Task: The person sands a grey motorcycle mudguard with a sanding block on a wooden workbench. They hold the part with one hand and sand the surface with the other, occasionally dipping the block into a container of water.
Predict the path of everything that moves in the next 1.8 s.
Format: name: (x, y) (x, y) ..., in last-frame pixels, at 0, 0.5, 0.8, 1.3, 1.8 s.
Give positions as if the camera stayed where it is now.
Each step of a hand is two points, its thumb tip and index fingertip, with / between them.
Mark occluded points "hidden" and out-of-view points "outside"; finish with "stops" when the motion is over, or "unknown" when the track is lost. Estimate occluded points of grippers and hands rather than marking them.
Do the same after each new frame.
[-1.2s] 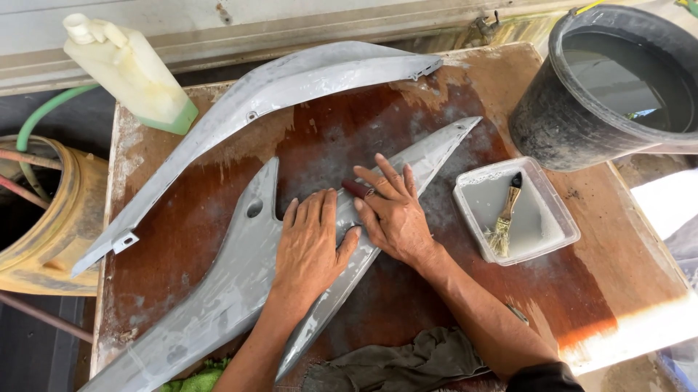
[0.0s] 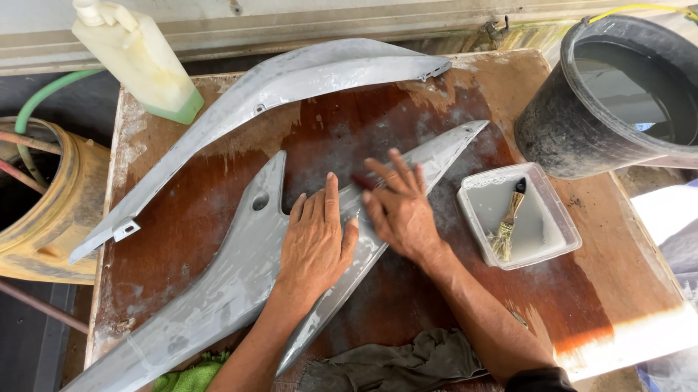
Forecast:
dark red sanding block: (364, 182) (367, 180) (401, 160) (399, 173) (393, 177)
left hand: (350, 222)/(329, 178) (342, 221)/(331, 177) (356, 222)/(345, 186) stops
right hand: (365, 196)/(370, 205) (368, 194)/(373, 201) (394, 177)/(396, 184) (391, 190)/(390, 190) (396, 187)/(395, 195)

